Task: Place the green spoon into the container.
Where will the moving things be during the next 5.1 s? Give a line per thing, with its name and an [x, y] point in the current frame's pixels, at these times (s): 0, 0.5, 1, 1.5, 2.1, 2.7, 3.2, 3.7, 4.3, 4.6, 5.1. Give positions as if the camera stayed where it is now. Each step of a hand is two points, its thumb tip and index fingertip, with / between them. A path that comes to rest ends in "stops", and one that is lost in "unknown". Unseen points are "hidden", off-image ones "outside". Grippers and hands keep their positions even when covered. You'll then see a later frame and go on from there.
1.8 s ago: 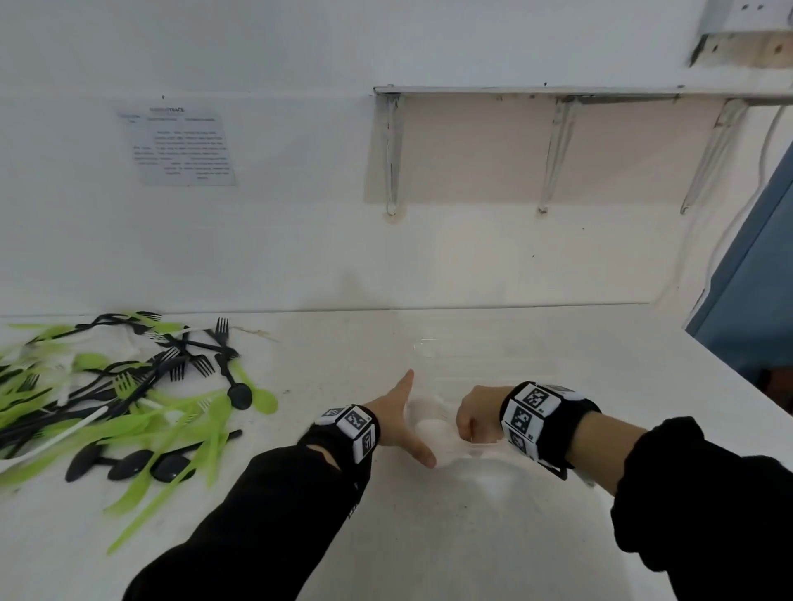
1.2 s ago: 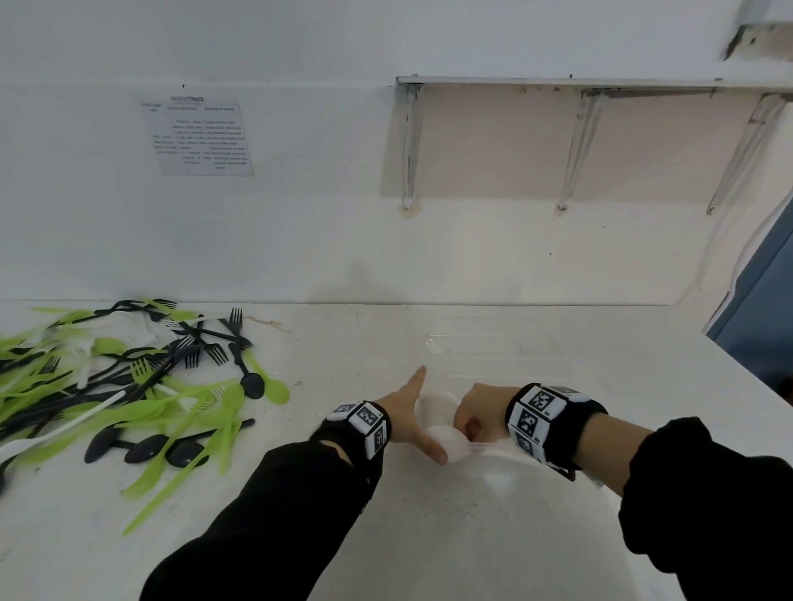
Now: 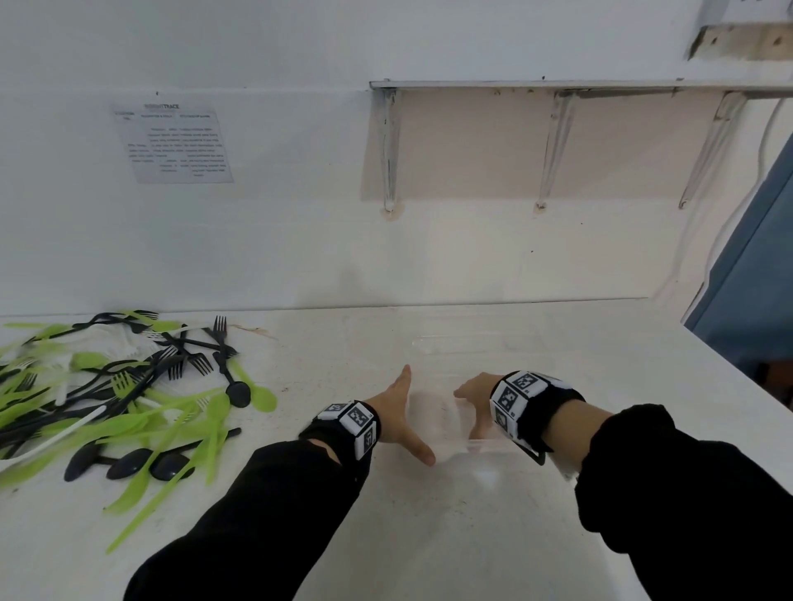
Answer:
stack of white plastic spoons: [449, 436] [444, 436] [436, 446] stops
bunch of green plastic spoons: hidden hidden hidden hidden [214, 390] [143, 377] [212, 375] [196, 403] [236, 397] [255, 353] [239, 373]
left hand: [432, 458]/[404, 364] [431, 458]/[404, 367] [426, 455]/[402, 368] [167, 397]/[192, 393] [140, 423]/[154, 390] [146, 410]/[158, 381] [136, 404]/[136, 397] [165, 394]/[169, 391] [169, 387]/[177, 375] [171, 387]/[184, 375] [171, 388]/[188, 378]
right hand: [481, 446]/[475, 422] [474, 439]/[467, 417] [446, 427]/[439, 394] [248, 386]/[245, 390] [220, 416]/[234, 406] [135, 391]/[151, 374] [194, 388]/[229, 389] [186, 416]/[182, 427] [229, 413]/[256, 409] [243, 368]/[251, 374] [211, 394]/[259, 381]

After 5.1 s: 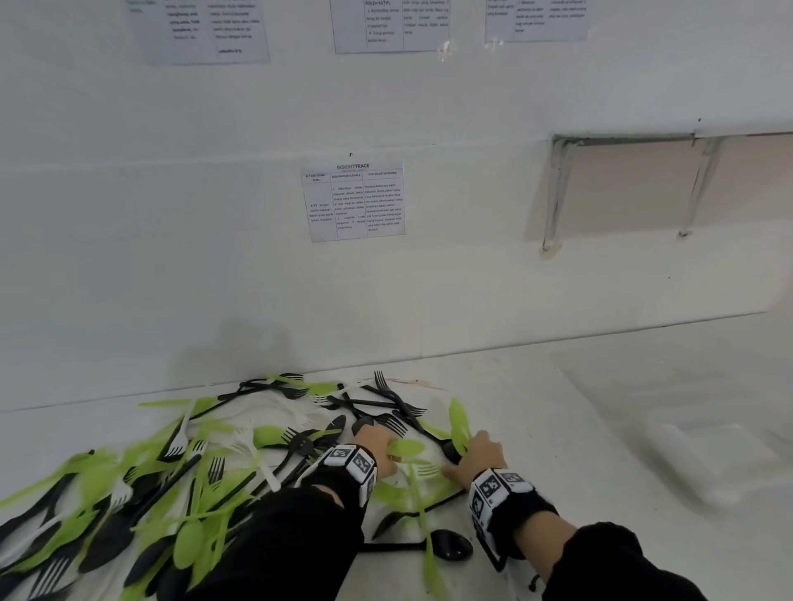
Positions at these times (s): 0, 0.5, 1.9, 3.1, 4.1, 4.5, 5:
bunch of green plastic spoons: [461, 431] [468, 400] [460, 364] [420, 400] [343, 420] [321, 431] [313, 453]
green plastic spoon: [404, 449] [406, 426] [410, 395] [385, 439] hidden hidden hidden
left hand: [395, 457]/[395, 443] [392, 444]/[391, 423] [418, 416]/[414, 411] [390, 449]/[401, 464] [338, 427]/[347, 428] [326, 443]/[332, 441] [301, 444]/[313, 450]
right hand: [443, 459]/[480, 438] [474, 424]/[483, 416] [428, 370]/[443, 377] [405, 418]/[409, 428] [345, 431]/[353, 442] [326, 453]/[331, 454] [300, 457]/[303, 456]

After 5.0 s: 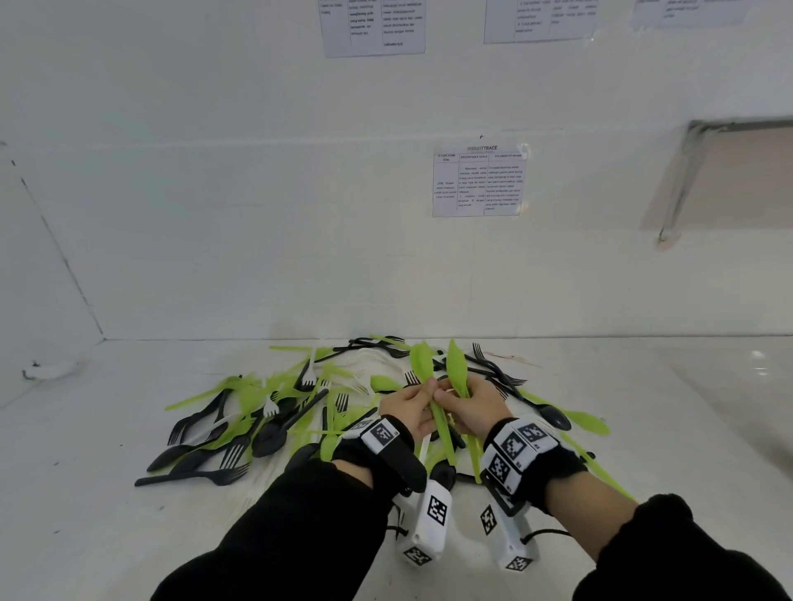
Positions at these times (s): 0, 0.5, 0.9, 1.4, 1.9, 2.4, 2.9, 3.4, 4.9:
bunch of green plastic spoons: [444, 390] [436, 386] [449, 381] [460, 379] [469, 380] [459, 383] [433, 382] [424, 378] [299, 396]
left hand: [434, 381]/[445, 388] [436, 381]/[436, 384] [449, 374]/[456, 377] [455, 369]/[468, 375] [466, 371]/[475, 375] [461, 369]/[470, 372] [428, 364]/[438, 372] [425, 367]/[434, 373] [301, 382]/[312, 383]
right hand: [432, 393]/[435, 392] [433, 381]/[436, 392] [450, 372]/[441, 375] [463, 365]/[461, 363] [470, 366]/[469, 366] [467, 375]/[459, 377] [558, 404]/[554, 392] [549, 396]/[541, 402] [337, 400]/[336, 408]

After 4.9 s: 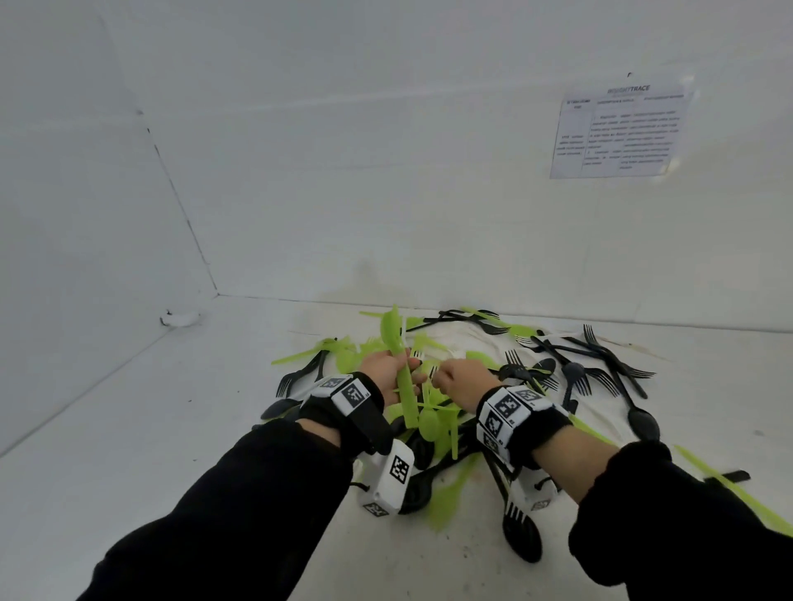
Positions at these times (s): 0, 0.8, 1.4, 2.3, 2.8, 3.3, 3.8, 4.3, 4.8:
bunch of green plastic spoons: [401, 367] [358, 356] [328, 356] [415, 349] [432, 365] [402, 374] [312, 352] [310, 346] [352, 342]
green plastic spoon: [429, 421] [400, 418] [379, 416] [433, 321] hidden hidden hidden hidden hidden
green plastic spoon: hidden hidden hidden hidden hidden hidden hidden [340, 349] [365, 313]
left hand: [404, 354]/[414, 355] [362, 343]/[369, 345] [335, 339]/[338, 344] [415, 345]/[427, 341] [441, 369]/[449, 361] [412, 366]/[416, 374] [317, 342]/[324, 346] [317, 336]/[320, 340] [358, 332]/[364, 336]
right hand: [438, 375]/[435, 383] [408, 341]/[401, 339] [386, 427]/[379, 405] [415, 335]/[425, 336] [439, 334]/[432, 345] [409, 332]/[408, 305] [350, 356]/[347, 364] [344, 368]/[351, 367] [359, 330]/[364, 331]

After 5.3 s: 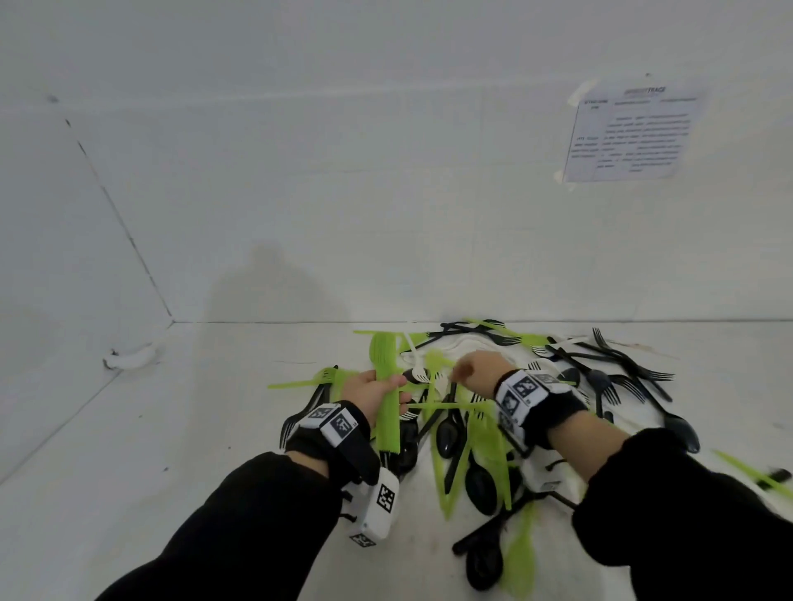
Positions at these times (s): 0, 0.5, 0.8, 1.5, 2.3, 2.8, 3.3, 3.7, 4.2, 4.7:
bunch of green plastic spoons: [388, 392] [404, 399] [409, 402] [424, 404] [429, 418] [418, 411] [430, 386] [449, 393] [471, 390] [472, 396]
green plastic spoon: hidden hidden hidden hidden [460, 448] [453, 452] [473, 403] [498, 352] [506, 330] [484, 368]
left hand: [402, 382]/[402, 382] [417, 389]/[420, 389] [423, 390]/[427, 391] [437, 387]/[441, 389] [439, 399]/[447, 405] [428, 391]/[435, 395] [443, 370]/[445, 373] [457, 375]/[463, 383] [478, 376]/[483, 380] [482, 386]/[489, 385]
right hand: [461, 377]/[449, 380] [481, 432]/[476, 427] [487, 421]/[463, 424] [512, 457]/[516, 458] [484, 447]/[464, 430] [480, 463]/[456, 436] [504, 404]/[508, 411] [525, 358]/[527, 362] [499, 355]/[506, 356] [500, 375]/[489, 392]

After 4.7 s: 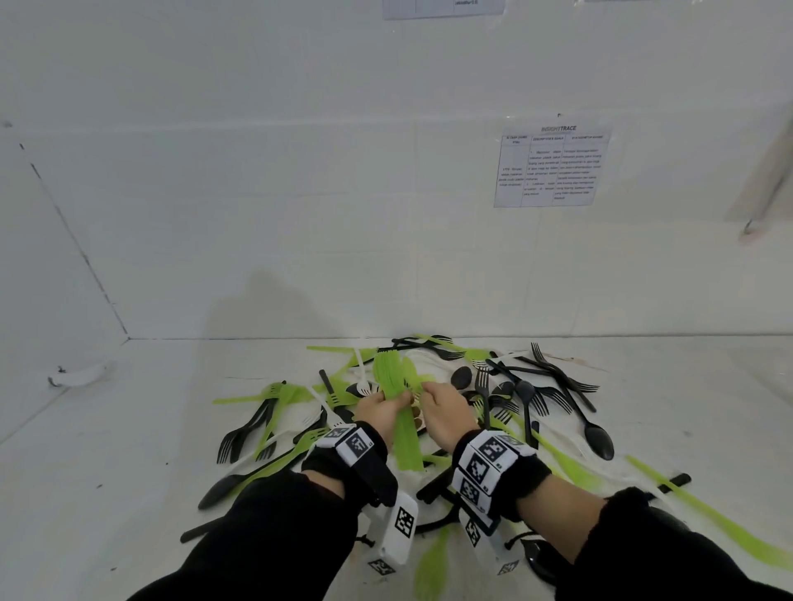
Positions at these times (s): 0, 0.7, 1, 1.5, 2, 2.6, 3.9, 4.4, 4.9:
bunch of green plastic spoons: [400, 409] [382, 413] [376, 404] [372, 406] [377, 404] [377, 404] [403, 390] [409, 404] [393, 405]
green plastic spoon: hidden hidden [437, 398] [437, 398] [438, 394] [436, 401] [434, 330] [424, 326] [459, 356]
left hand: [411, 399]/[416, 398] [394, 399]/[394, 403] [392, 396]/[385, 396] [388, 396]/[383, 396] [394, 394]/[387, 395] [392, 393]/[386, 394] [416, 380]/[412, 382] [431, 404]/[422, 393] [410, 395]/[406, 396]
right hand: [426, 388]/[417, 405] [456, 401]/[442, 399] [444, 395]/[432, 383] [444, 406]/[438, 389] [445, 402]/[430, 389] [448, 390]/[436, 383] [436, 336]/[436, 338] [427, 354]/[416, 357] [491, 338]/[477, 325]

